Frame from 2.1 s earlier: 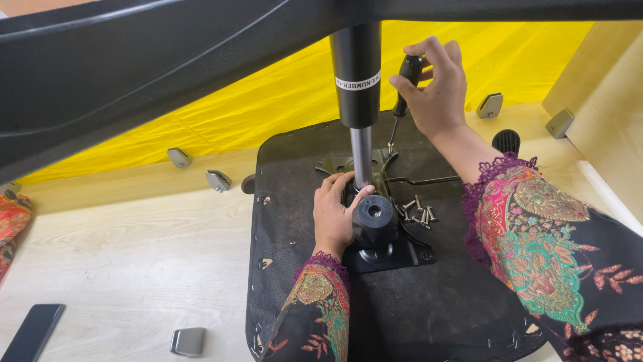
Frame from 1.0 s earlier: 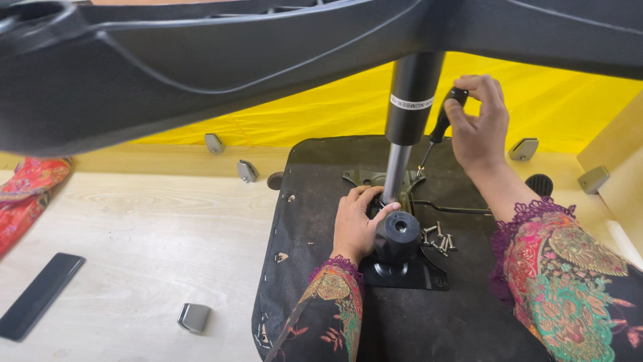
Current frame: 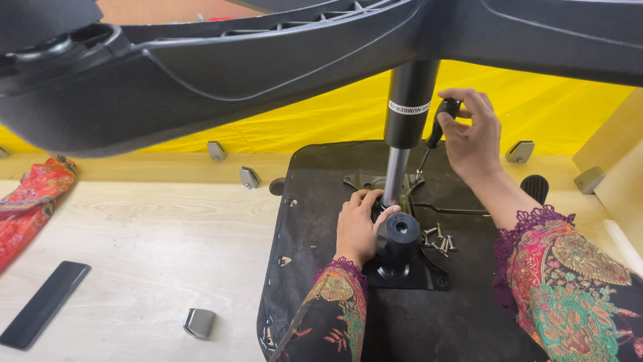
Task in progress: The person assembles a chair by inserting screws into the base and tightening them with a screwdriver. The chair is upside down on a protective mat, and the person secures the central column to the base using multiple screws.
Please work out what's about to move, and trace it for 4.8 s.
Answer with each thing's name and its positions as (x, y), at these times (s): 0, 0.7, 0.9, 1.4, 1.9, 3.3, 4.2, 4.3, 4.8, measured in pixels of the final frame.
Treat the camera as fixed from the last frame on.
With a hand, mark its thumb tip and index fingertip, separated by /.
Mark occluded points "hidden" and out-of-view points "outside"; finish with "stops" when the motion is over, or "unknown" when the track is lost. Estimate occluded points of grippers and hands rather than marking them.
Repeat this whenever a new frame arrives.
right hand: (441, 117)/(440, 96) (433, 108)/(433, 92) (426, 107)/(432, 92) (433, 102)/(435, 86) (450, 100)/(457, 82) (449, 101)/(455, 86) (445, 103)/(451, 86) (445, 103)/(453, 88) (451, 104)/(457, 86)

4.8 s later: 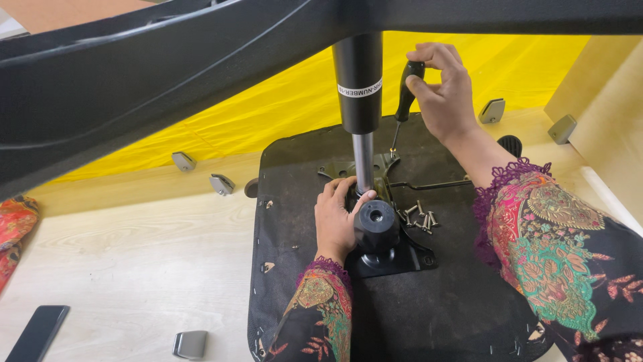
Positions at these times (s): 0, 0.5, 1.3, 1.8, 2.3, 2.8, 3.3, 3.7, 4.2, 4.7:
right hand: (408, 79)/(411, 60) (397, 83)/(414, 66) (396, 83)/(410, 66) (408, 78)/(412, 62) (403, 81)/(407, 67) (389, 85)/(404, 72) (404, 81)/(406, 66) (399, 86)/(407, 70) (402, 83)/(415, 73) (411, 76)/(409, 69)

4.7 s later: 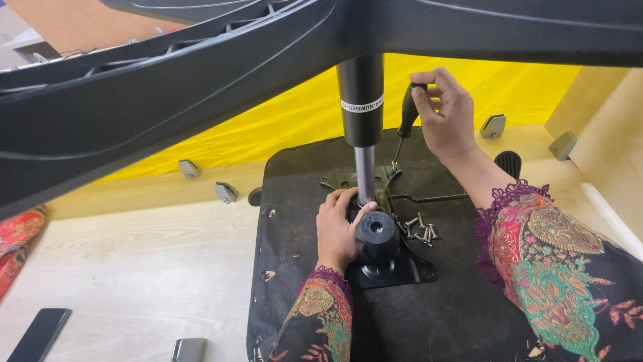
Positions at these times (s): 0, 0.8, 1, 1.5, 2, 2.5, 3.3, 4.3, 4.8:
right hand: (414, 90)/(413, 83) (405, 94)/(403, 88) (395, 102)/(399, 93) (401, 97)/(400, 89) (401, 103)/(414, 96) (411, 107)/(414, 90) (417, 99)/(419, 85) (394, 115)/(413, 98) (399, 102)/(403, 96)

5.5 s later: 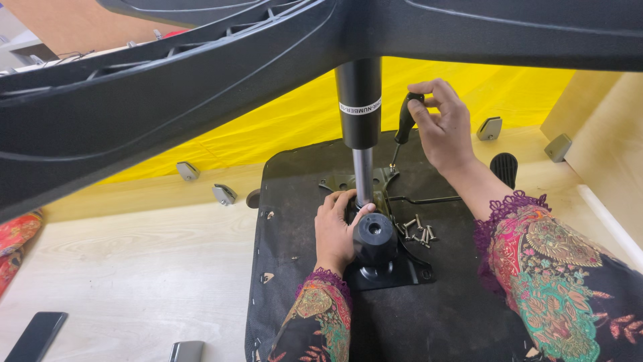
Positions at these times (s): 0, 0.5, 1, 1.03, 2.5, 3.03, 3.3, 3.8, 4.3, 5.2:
right hand: (410, 103)/(409, 93) (396, 108)/(413, 97) (400, 103)/(402, 95) (400, 104)/(402, 96) (405, 98)/(404, 95) (403, 102)/(409, 95) (415, 100)/(406, 91) (401, 105)/(413, 99) (411, 99)/(410, 98) (403, 103)/(408, 101)

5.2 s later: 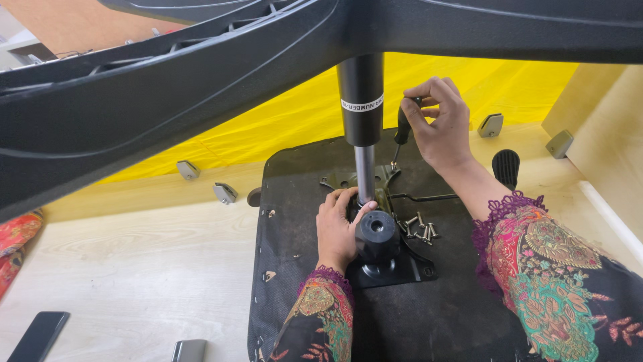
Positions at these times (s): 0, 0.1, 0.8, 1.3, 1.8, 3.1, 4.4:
right hand: (404, 101)/(409, 99) (403, 100)/(411, 97) (410, 98)/(410, 94) (415, 99)/(415, 90) (395, 111)/(404, 103) (411, 107)/(414, 94) (411, 105)/(408, 92)

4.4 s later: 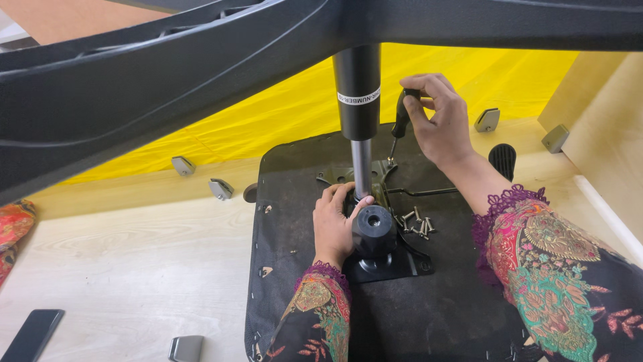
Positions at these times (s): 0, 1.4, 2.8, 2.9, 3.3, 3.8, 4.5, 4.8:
right hand: (406, 98)/(404, 85) (411, 97)/(411, 85) (406, 95)/(411, 78) (410, 91)/(408, 74) (401, 100)/(409, 91) (408, 90)/(407, 81) (403, 95)/(401, 80) (402, 100)/(419, 87)

